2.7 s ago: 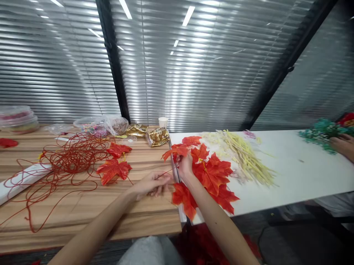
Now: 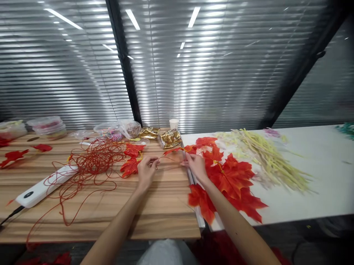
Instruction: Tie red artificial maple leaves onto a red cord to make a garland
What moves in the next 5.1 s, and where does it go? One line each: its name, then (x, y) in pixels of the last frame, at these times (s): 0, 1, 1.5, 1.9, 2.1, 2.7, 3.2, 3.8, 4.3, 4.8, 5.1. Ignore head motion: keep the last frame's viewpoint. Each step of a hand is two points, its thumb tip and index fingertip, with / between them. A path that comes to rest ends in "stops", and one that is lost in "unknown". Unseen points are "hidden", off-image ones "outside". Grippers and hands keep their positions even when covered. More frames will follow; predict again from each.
tangled red cord: (97, 160) (96, 162) (97, 161) (86, 161) (93, 160) (105, 160) (106, 159) (108, 158) stops
red maple leaf sprig: (131, 160) (131, 160) (136, 160) (119, 69) (149, 133) (170, 162) (171, 163) (169, 162) (172, 167) stops
left hand: (159, 160)/(159, 160) (155, 155)/(156, 157) (141, 156)/(142, 152) (134, 86)/(137, 86) (153, 128)/(150, 122) (170, 162)/(169, 155) (169, 164)/(168, 158) (168, 168)/(167, 156) (170, 166)/(168, 158) stops
right hand: (185, 154)/(184, 160) (164, 169)/(161, 173) (170, 162)/(166, 164) (169, 162)/(170, 166) (170, 160)/(170, 162) (174, 159)/(174, 160) (174, 162)/(172, 162) (174, 162)/(169, 163) (174, 165)/(169, 166) (173, 166)/(169, 169) (173, 166)/(168, 162)

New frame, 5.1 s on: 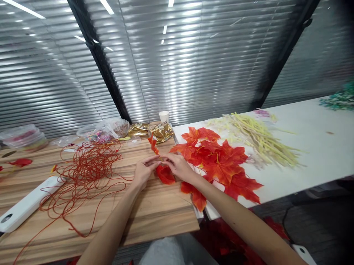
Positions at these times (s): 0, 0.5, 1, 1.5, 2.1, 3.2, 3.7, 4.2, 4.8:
tangled red cord: (91, 166) (90, 167) (90, 167) (92, 165) (90, 166) (84, 168) (84, 169) (96, 167) (100, 168)
red maple leaf garland: (218, 163) (218, 163) (218, 163) (218, 163) (218, 163) (218, 163) (218, 163) (226, 163) (227, 162)
red maple leaf sprig: (162, 164) (162, 165) (163, 166) (165, 169) (166, 168) (166, 165) (170, 146) (195, 131) (209, 138)
left hand: (162, 163)/(160, 156) (163, 164)/(162, 157) (164, 166)/(164, 158) (167, 167)/(166, 157) (166, 165)/(165, 155) (164, 163)/(162, 152) (160, 159)/(163, 154) (152, 161)/(151, 161) (146, 158)/(148, 159)
right hand: (165, 162)/(159, 159) (165, 161)/(161, 161) (166, 161)/(163, 161) (166, 162)/(166, 159) (166, 160)/(166, 155) (163, 161)/(162, 164) (180, 143)/(179, 143) (204, 135)/(206, 136) (189, 144)/(183, 131)

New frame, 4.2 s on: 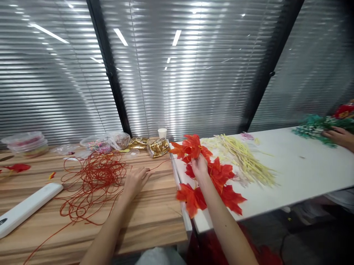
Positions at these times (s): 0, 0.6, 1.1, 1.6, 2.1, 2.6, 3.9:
tangled red cord: (101, 174) (104, 175) (107, 175) (110, 174) (108, 176) (105, 175) (95, 165)
red maple leaf sprig: (189, 149) (200, 155) (200, 155) (184, 160) (184, 160) (188, 160) (189, 160)
left hand: (151, 172)/(149, 173) (145, 169)/(146, 170) (148, 172)/(149, 175) (153, 173)/(151, 176) (139, 167)/(136, 171) (135, 168)/(134, 170) (101, 171)/(100, 163)
right hand: (197, 153)/(199, 153) (183, 159)/(179, 147) (163, 168)/(163, 156) (171, 162)/(167, 160) (184, 155)/(180, 153) (199, 150)/(196, 148) (205, 149)/(202, 147)

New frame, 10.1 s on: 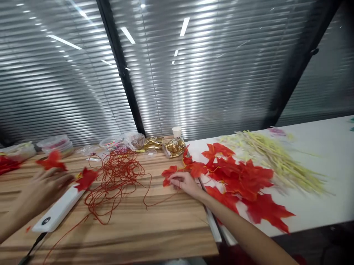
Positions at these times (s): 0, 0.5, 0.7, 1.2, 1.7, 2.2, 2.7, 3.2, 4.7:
red maple leaf sprig: (180, 169) (202, 169) stops
red maple leaf sprig: (69, 170) (171, 177) (174, 183) stops
left hand: (86, 184)/(87, 180) (172, 166)/(170, 168) (174, 171)/(173, 175) (175, 174)/(173, 177) (177, 174)/(174, 177) (177, 174)/(175, 177) (178, 174)/(176, 176) (179, 176)/(178, 177) (179, 178)/(178, 178)
right hand: (171, 181)/(168, 181) (181, 170)/(178, 166) (182, 168)/(181, 167) (180, 173)/(180, 172) (179, 174)/(179, 175) (178, 175)/(179, 175) (178, 177)/(178, 177) (178, 176)/(178, 176) (181, 177)/(177, 178)

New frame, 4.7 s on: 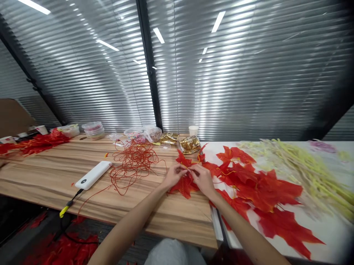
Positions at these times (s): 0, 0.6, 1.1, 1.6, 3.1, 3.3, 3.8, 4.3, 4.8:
red maple leaf sprig: (185, 177) (185, 175) (184, 176) (184, 175) (185, 170) (184, 168) (187, 166) (185, 163) (186, 162)
left hand: (189, 171)/(187, 171) (188, 171)/(187, 170) (187, 170)/(185, 169) (187, 170)/(185, 167) (184, 169)/(181, 160) (180, 163)/(175, 157) (183, 167)/(177, 158) (177, 162)/(174, 158) (180, 166)/(179, 159)
right hand: (191, 170)/(187, 171) (189, 169)/(187, 170) (189, 169)/(187, 173) (189, 170)/(185, 172) (194, 163)/(193, 163) (195, 162)/(194, 162) (198, 160)/(197, 160) stops

